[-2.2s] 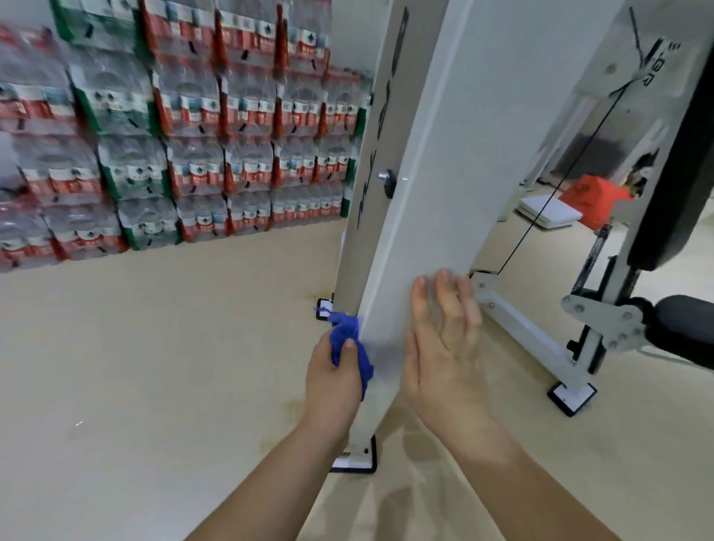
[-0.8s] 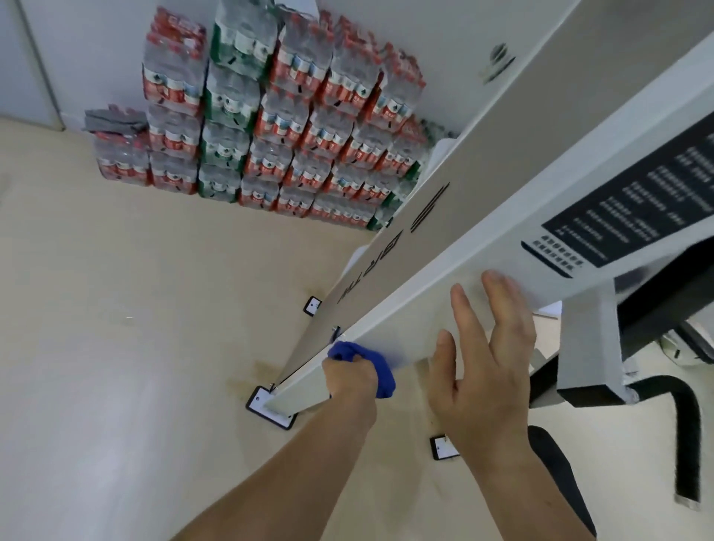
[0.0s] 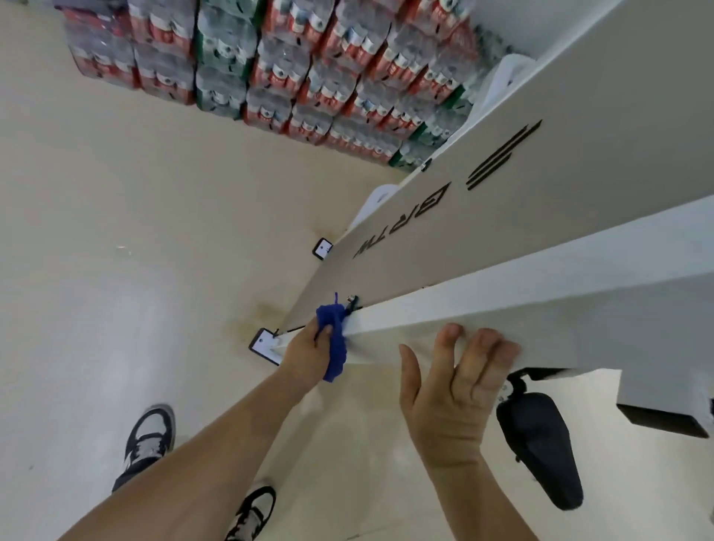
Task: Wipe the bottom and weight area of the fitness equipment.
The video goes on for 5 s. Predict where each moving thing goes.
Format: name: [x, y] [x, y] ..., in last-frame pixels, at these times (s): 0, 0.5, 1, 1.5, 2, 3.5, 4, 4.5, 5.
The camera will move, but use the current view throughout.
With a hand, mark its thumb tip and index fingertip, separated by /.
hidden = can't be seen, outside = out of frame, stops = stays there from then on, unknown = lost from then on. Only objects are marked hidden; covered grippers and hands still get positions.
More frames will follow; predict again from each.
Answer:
blue cleaning cloth: [334, 338] [320, 337] [329, 337] [446, 318] [451, 341] [420, 342] [381, 355] [660, 495] outside
left hand: [324, 325]/[336, 317] [316, 322]/[323, 323] [324, 325]/[332, 328] [443, 303]/[463, 298] [443, 326]/[458, 326] [442, 357]/[406, 331] [388, 355]/[390, 342] [666, 498]/[680, 478] [710, 430]/[679, 367]
right hand: [412, 342]/[463, 318] [408, 333]/[460, 325] [408, 335]/[457, 321] [581, 349]/[711, 301] [664, 403]/outside [582, 308]/[712, 283] [601, 324]/[699, 287] [667, 483]/[687, 421] outside

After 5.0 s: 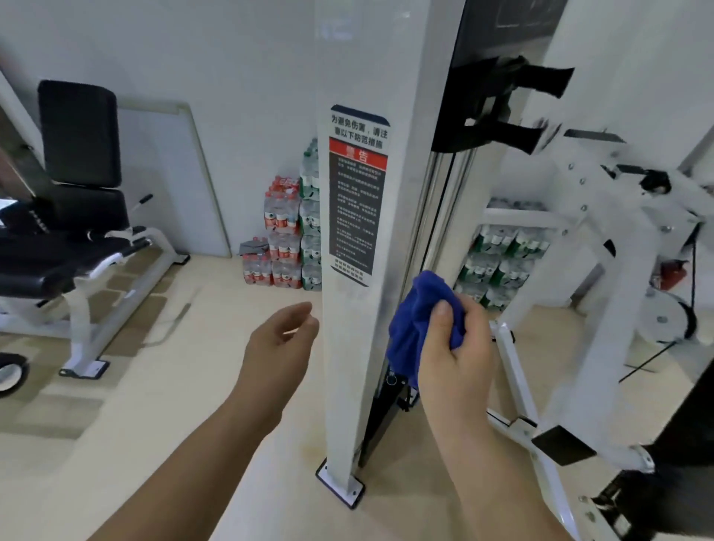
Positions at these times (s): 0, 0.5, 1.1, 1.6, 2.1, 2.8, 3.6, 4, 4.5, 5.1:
blue cleaning cloth: [419, 326] [380, 327] [376, 324] [360, 402] [374, 359] [393, 254] [418, 111] [415, 67] [415, 100] outside
left hand: [310, 315]/[311, 300] [320, 327]/[323, 310] [331, 347]/[333, 318] [328, 371]/[338, 353] [327, 352]/[333, 335] [334, 279]/[344, 251] [344, 119]/[326, 41] [351, 53]/outside [341, 70]/outside outside
right hand: [449, 304]/[442, 295] [375, 332]/[404, 309] [374, 324]/[404, 303] [355, 400]/[380, 386] [361, 362]/[393, 346] [379, 267]/[418, 237] [397, 131]/[447, 80] [391, 94]/[460, 13] [402, 97]/[449, 55] outside

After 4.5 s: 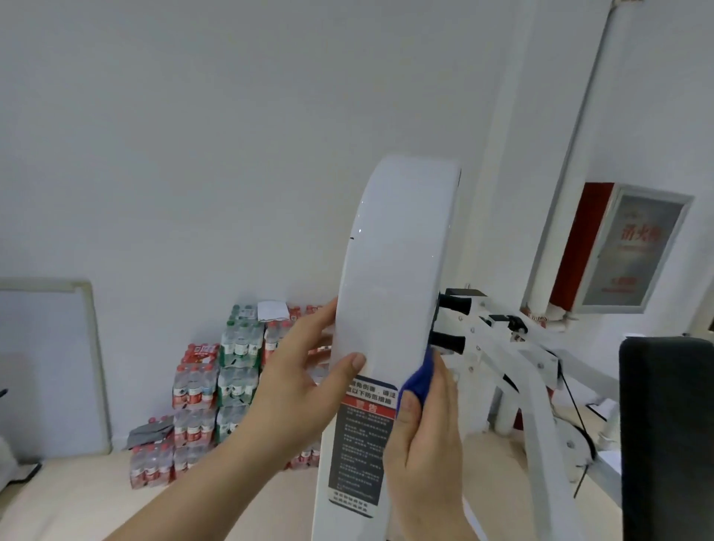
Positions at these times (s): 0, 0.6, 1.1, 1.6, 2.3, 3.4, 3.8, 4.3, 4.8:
blue cleaning cloth: [418, 379] [333, 316] [401, 254] [381, 353] [352, 326] [507, 243] [569, 277] [475, 235] [478, 198]
left hand: [360, 360]/[347, 304] [334, 318]/[339, 276] [406, 257]/[408, 211] [400, 384]/[368, 316] [367, 342]/[335, 284] [511, 223]/[505, 208] [604, 222]/[591, 233] [428, 226]/[466, 198] [471, 180]/[448, 181]
right hand: [414, 385]/[429, 343] [405, 264]/[375, 270] [445, 209]/[430, 200] [435, 220]/[428, 208] [423, 219]/[425, 208] [525, 246]/[512, 229] [563, 230]/[553, 232] [474, 264]/[469, 218] [481, 217]/[470, 178]

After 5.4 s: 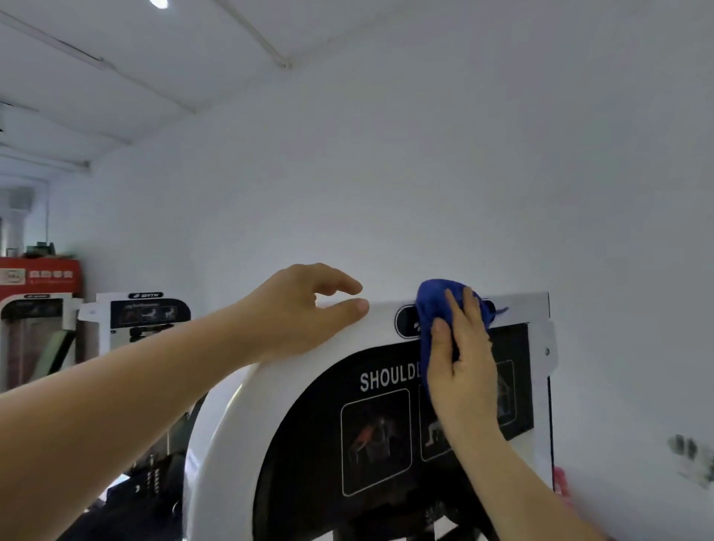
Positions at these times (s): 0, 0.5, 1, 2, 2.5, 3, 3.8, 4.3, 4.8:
blue cleaning cloth: [444, 312] [508, 302] [540, 306] [426, 309] [456, 316] [509, 314] [413, 320] [252, 375] outside
left hand: [370, 304]/[364, 292] [426, 303]/[415, 282] [426, 302]/[418, 305] [327, 290]/[338, 283] [367, 286]/[381, 287] [371, 291]/[387, 293] [329, 282]/[346, 269] [147, 373]/[176, 351] outside/[100, 536]
right hand: [443, 321]/[448, 291] [507, 307]/[510, 285] [543, 310]/[545, 298] [384, 272]/[396, 300] [423, 275]/[416, 291] [469, 280]/[461, 286] [361, 276]/[358, 290] [200, 347]/[233, 352] outside

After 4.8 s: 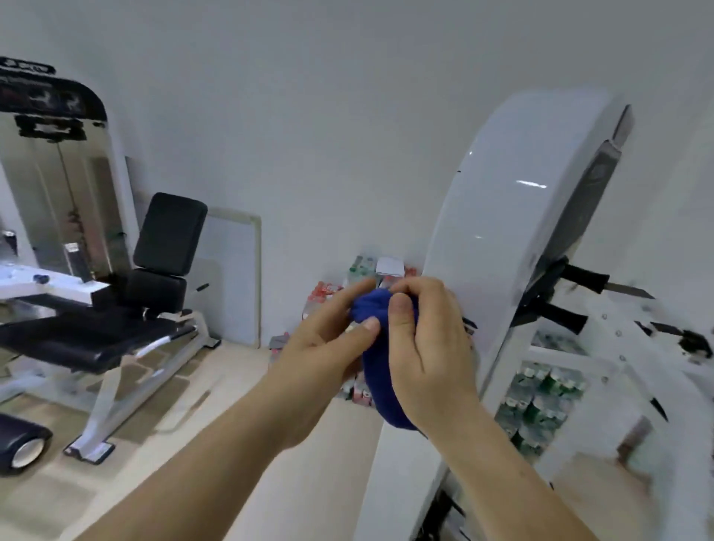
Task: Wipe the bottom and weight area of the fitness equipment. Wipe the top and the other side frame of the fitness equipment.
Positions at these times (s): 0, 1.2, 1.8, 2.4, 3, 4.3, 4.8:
blue cleaning cloth: [382, 351] [365, 453] [335, 404] [405, 322] [512, 262] [525, 227] [536, 199]
left hand: [377, 326]/[379, 281] [370, 440]/[384, 431] [335, 390]/[348, 389] [414, 309]/[417, 311] [511, 262]/[519, 257] [526, 223]/[537, 216] [541, 190]/[554, 178]
right hand: [398, 297]/[390, 300] [381, 450]/[396, 417] [355, 379]/[358, 371] [423, 313]/[428, 305] [497, 246]/[503, 242] [523, 229]/[534, 206] [533, 186]/[546, 168]

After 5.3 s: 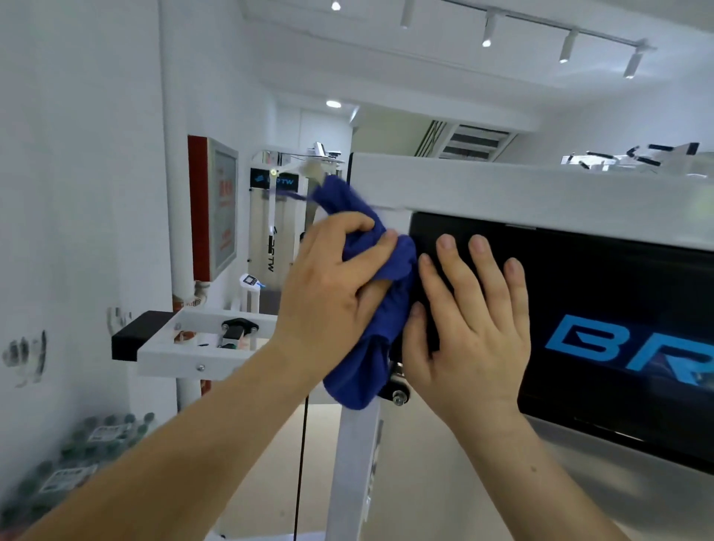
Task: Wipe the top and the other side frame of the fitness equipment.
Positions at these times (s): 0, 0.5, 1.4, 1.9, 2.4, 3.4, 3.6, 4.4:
blue cleaning cloth: [374, 301] [376, 299] [375, 341] [373, 386] [370, 332] [342, 501] [341, 504] [342, 517]
left hand: [383, 263]/[383, 226] [372, 252]/[362, 204] [394, 321]/[373, 255] [364, 369]/[358, 312] [352, 295]/[343, 256] [331, 443]/[356, 454] [331, 462]/[350, 453] [332, 467]/[353, 463]
right hand: [428, 300]/[434, 254] [427, 299]/[435, 255] [432, 288]/[435, 255] [424, 290]/[437, 248] [417, 295]/[431, 248] [370, 496]/[388, 454] [370, 490]/[388, 452] [362, 493]/[379, 455]

